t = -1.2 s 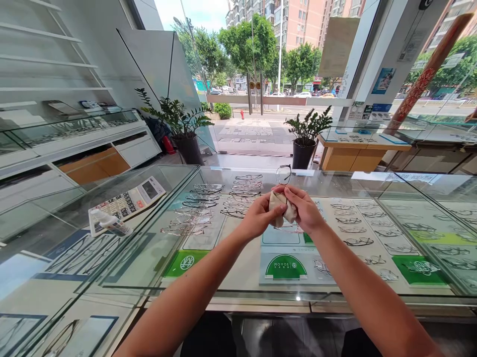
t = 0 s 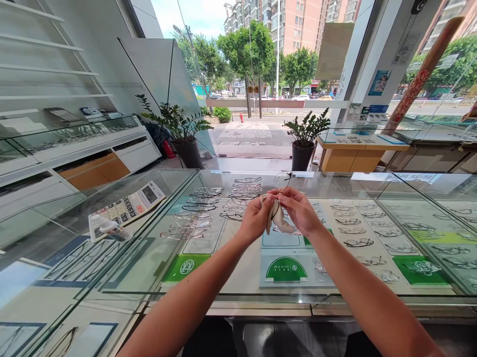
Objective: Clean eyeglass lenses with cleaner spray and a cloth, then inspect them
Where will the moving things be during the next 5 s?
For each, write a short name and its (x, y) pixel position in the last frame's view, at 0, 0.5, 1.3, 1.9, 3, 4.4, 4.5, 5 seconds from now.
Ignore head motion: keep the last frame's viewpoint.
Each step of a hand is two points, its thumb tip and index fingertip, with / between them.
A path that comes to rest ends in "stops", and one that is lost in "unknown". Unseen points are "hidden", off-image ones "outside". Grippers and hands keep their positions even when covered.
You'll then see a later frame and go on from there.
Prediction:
thin dark-rimmed eyeglasses: (279, 195) (282, 191) (280, 188) (281, 193) (275, 200) (288, 196) (293, 195) (307, 190)
beige cleaning cloth: (277, 214) (281, 211) (275, 216) (268, 199) (268, 196) (279, 195) (283, 198) (294, 216)
left hand: (275, 195)/(278, 209) (283, 207)/(281, 212) (277, 195)/(279, 207) (259, 184)/(268, 190) (274, 196)/(273, 191) (278, 202)/(280, 214) (287, 209)/(292, 214) (292, 215)/(294, 224)
right hand: (279, 196)/(281, 196) (283, 190)/(286, 194) (278, 195)/(280, 199) (283, 190)/(283, 196) (274, 202)/(272, 206) (287, 194)/(285, 200) (291, 192)/(290, 198) (313, 178)/(312, 185)

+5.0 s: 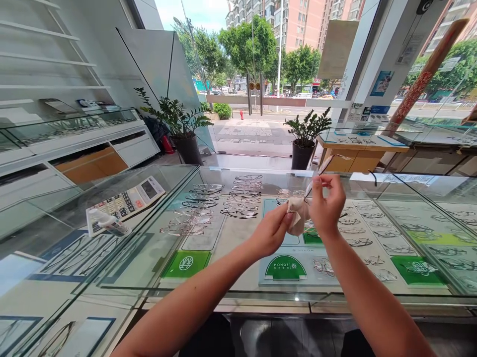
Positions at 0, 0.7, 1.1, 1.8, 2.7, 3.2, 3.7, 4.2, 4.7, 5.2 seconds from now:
thin dark-rimmed eyeglasses: (310, 188) (311, 178) (307, 187) (288, 203) (273, 110) (281, 125) (287, 131) (289, 128) (292, 125) (292, 125)
beige cleaning cloth: (297, 214) (313, 263) (321, 262) (310, 262) stops
left hand: (294, 213)/(296, 222) (314, 254)/(301, 261) (319, 272)/(315, 267) (289, 213)/(282, 185) (268, 122)/(230, 96) (277, 134)/(247, 116) (278, 138)/(255, 122) (280, 137)/(260, 117) (278, 136)/(260, 109) (278, 136)/(257, 117)
right hand: (317, 177)/(316, 184) (314, 174)/(311, 179) (309, 177)/(306, 182) (296, 208)/(297, 215) (304, 139)/(327, 94) (299, 141)/(315, 121) (307, 141)/(320, 129) (310, 140)/(319, 127) (312, 138)/(324, 125) (313, 138)/(327, 124)

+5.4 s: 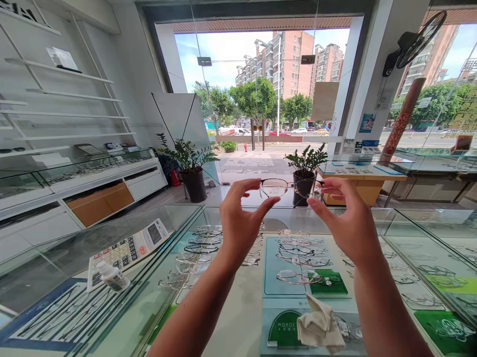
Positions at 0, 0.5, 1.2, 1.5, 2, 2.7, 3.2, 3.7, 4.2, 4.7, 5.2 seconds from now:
thin dark-rimmed eyeglasses: (290, 187) (289, 186) (291, 188) (289, 187) (289, 187) (290, 189) (290, 187) (286, 186) (287, 185) (286, 190) (277, 221)
left hand: (278, 196)/(261, 182) (276, 196)/(261, 183) (280, 199)/(264, 186) (278, 197)/(262, 183) (278, 196)/(261, 185) (281, 200)/(263, 188) (277, 196)/(262, 184) (276, 197)/(259, 182) (277, 196)/(258, 182) (275, 203)/(256, 185) (271, 230)/(255, 216)
right hand: (309, 199)/(321, 184) (312, 198)/(318, 182) (310, 197)/(318, 180) (311, 198)/(317, 182) (310, 197)/(316, 184) (311, 197)/(315, 182) (311, 197)/(318, 183) (309, 198)/(315, 182) (309, 199)/(317, 179) (308, 202)/(318, 180) (294, 228)/(300, 211)

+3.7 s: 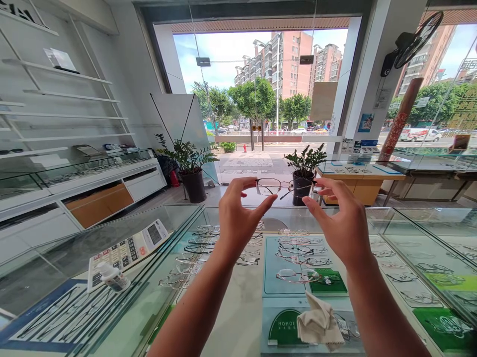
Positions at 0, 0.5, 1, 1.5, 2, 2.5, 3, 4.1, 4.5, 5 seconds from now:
thin dark-rimmed eyeglasses: (285, 185) (286, 185) (287, 190) (276, 221) (277, 226) (274, 225) (279, 231) (278, 230) (277, 232) (257, 243)
left hand: (275, 196)/(258, 181) (276, 195)/(257, 181) (274, 202)/(256, 185) (271, 229)/(255, 216) (270, 232)/(258, 219) (269, 232)/(256, 219) (278, 241)/(267, 226) (269, 234)/(267, 232) (282, 237)/(281, 242) (254, 247)/(251, 252)
right hand: (307, 197)/(314, 181) (308, 197)/(315, 178) (306, 201)/(316, 179) (293, 226)/(299, 210) (302, 222)/(299, 222) (300, 223)/(297, 225) (290, 233)/(288, 234) (288, 232)/(286, 234) (281, 238)/(278, 237) (300, 226)/(314, 244)

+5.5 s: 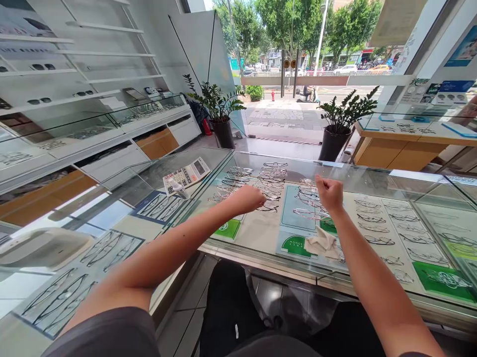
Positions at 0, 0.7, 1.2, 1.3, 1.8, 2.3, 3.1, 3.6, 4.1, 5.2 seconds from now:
black-framed eyeglasses: (269, 196) (269, 194) (270, 195) (271, 195) (302, 158) (298, 161) (300, 166) (298, 166) (295, 166) (291, 163)
left hand: (259, 203)/(258, 207) (260, 196)/(261, 196) (261, 196)/(262, 199) (261, 195)/(263, 198) (293, 166)/(289, 171) (295, 177)/(291, 180) (298, 179)/(294, 182) (297, 179)/(295, 181) (295, 178)/(293, 181) (290, 173)/(289, 177)
right hand: (316, 176)/(328, 193) (313, 177)/(325, 193) (311, 178)/(324, 194) (311, 178)/(324, 194) (315, 175)/(323, 191) (313, 174)/(314, 189) (310, 177)/(313, 194) (305, 179)/(309, 192) (298, 183)/(302, 186) (307, 182)/(310, 184)

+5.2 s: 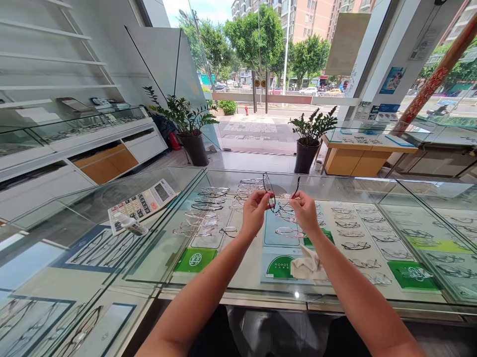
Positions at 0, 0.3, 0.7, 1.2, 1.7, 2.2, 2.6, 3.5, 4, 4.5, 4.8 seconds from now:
black-framed eyeglasses: (271, 193) (263, 190) (269, 192) (272, 192) (278, 194) (275, 195) (280, 197) (290, 204) (291, 201) stops
small spray bottle: (130, 224) (130, 224) (130, 224) (130, 224) (130, 224) (130, 224) (130, 224) (130, 224) (126, 228) (242, 189) (263, 197)
left hand: (270, 194)/(269, 197) (262, 190)/(261, 192) (269, 194)/(269, 195) (270, 196)/(271, 196) (273, 197)/(274, 197) (275, 199)/(274, 201) (279, 202)/(278, 203) (149, 234)/(148, 232) (142, 226)/(128, 231) (250, 192)/(246, 187) (265, 192)/(270, 196)
right hand: (288, 201)/(292, 202) (289, 198)/(291, 206) (277, 208)/(270, 206) (276, 210)/(270, 198) (299, 194)/(301, 178) (278, 206)/(276, 197) (275, 207)/(273, 204) (285, 202)/(281, 201) (288, 199)/(284, 198) stops

